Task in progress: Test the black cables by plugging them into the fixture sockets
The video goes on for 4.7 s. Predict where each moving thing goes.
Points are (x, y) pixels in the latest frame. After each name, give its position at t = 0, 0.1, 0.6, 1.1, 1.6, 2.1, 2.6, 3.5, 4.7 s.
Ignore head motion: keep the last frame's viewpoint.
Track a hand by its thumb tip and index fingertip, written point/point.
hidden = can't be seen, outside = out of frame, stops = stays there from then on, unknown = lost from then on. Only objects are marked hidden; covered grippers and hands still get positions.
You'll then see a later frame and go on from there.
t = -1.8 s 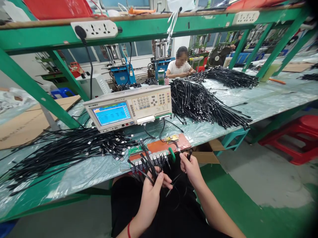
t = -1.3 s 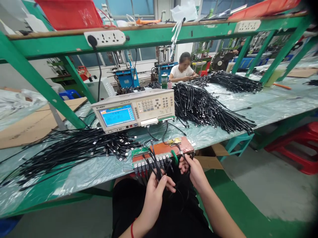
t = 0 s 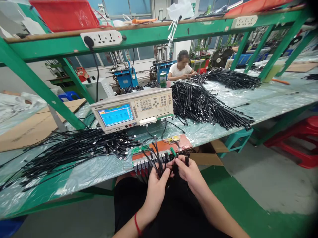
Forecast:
bunch of black cables: (164, 172) (164, 171) (166, 172) (166, 172) (167, 171) (168, 172) (169, 171) (167, 171) (172, 171)
left hand: (169, 168)/(168, 165) (166, 164)/(166, 163) (170, 167)/(171, 171) (171, 168)/(170, 169) (174, 169)/(172, 172) (175, 168)/(172, 171) (177, 168)/(174, 171) (162, 161)/(167, 162) (179, 168)/(182, 175)
right hand: (175, 158)/(175, 163) (182, 153)/(181, 157) (182, 152)/(180, 160) (182, 151)/(182, 160) (181, 150)/(180, 159) (180, 149)/(183, 160) (183, 154)/(183, 162) (181, 152)/(181, 158) (181, 150)/(181, 159)

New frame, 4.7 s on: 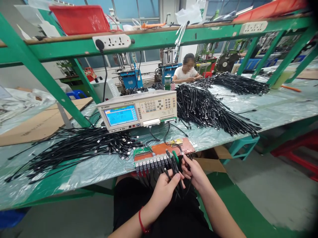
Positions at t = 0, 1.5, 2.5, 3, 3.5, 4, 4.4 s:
left hand: (181, 172)/(184, 179) (180, 170)/(185, 175) (182, 170)/(182, 176) (182, 170)/(181, 176) (183, 171)/(181, 176) (178, 168)/(181, 175) (173, 167)/(177, 169)
right hand: (183, 154)/(183, 163) (185, 156)/(185, 164) (183, 154)/(182, 161) (183, 154)/(185, 162) (186, 157)/(188, 168) (186, 158)/(184, 163) (185, 155)/(185, 162)

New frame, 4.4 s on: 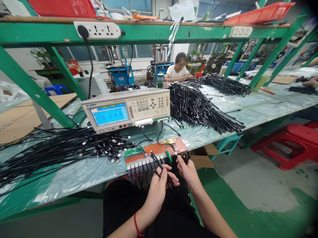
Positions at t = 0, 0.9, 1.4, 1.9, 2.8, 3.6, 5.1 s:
bunch of black cables: (168, 175) (167, 174) (171, 176) (174, 177) (171, 176) stops
left hand: (166, 168)/(170, 169) (171, 167)/(175, 178) (176, 172)/(178, 182) (184, 178)/(184, 189) (176, 171)/(179, 180) (179, 174)/(181, 183) (179, 175)/(182, 180)

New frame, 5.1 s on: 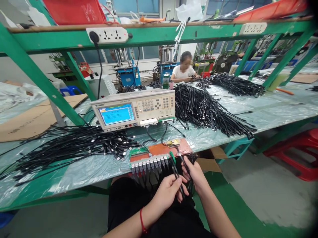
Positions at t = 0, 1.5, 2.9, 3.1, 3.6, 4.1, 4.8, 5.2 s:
left hand: (183, 176)/(186, 182) (192, 185)/(193, 195) (185, 178)/(188, 186) (183, 176)/(188, 186) (184, 177)/(189, 187) (185, 177)/(187, 187) (186, 180)/(187, 183) (184, 178)/(185, 181)
right hand: (184, 155)/(183, 164) (179, 164)/(182, 168) (182, 159)/(181, 165) (182, 159)/(181, 164) (181, 157)/(181, 164) (180, 155)/(179, 162) (180, 155)/(181, 163) (182, 162)/(185, 172)

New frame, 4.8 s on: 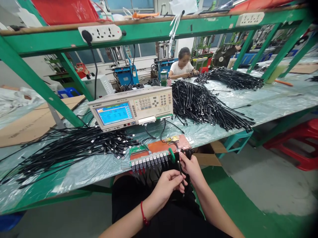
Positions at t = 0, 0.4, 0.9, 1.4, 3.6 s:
bunch of black cables: (176, 169) (177, 171) (176, 169) (176, 169) (168, 174)
left hand: (186, 175)/(187, 179) (183, 173)/(185, 177) (185, 175)/(186, 173) (184, 178)/(187, 174) (171, 221)/outside
right hand: (179, 151)/(181, 160) (181, 159)/(184, 168) (179, 154)/(180, 160) (180, 154)/(181, 160) (180, 158)/(183, 166)

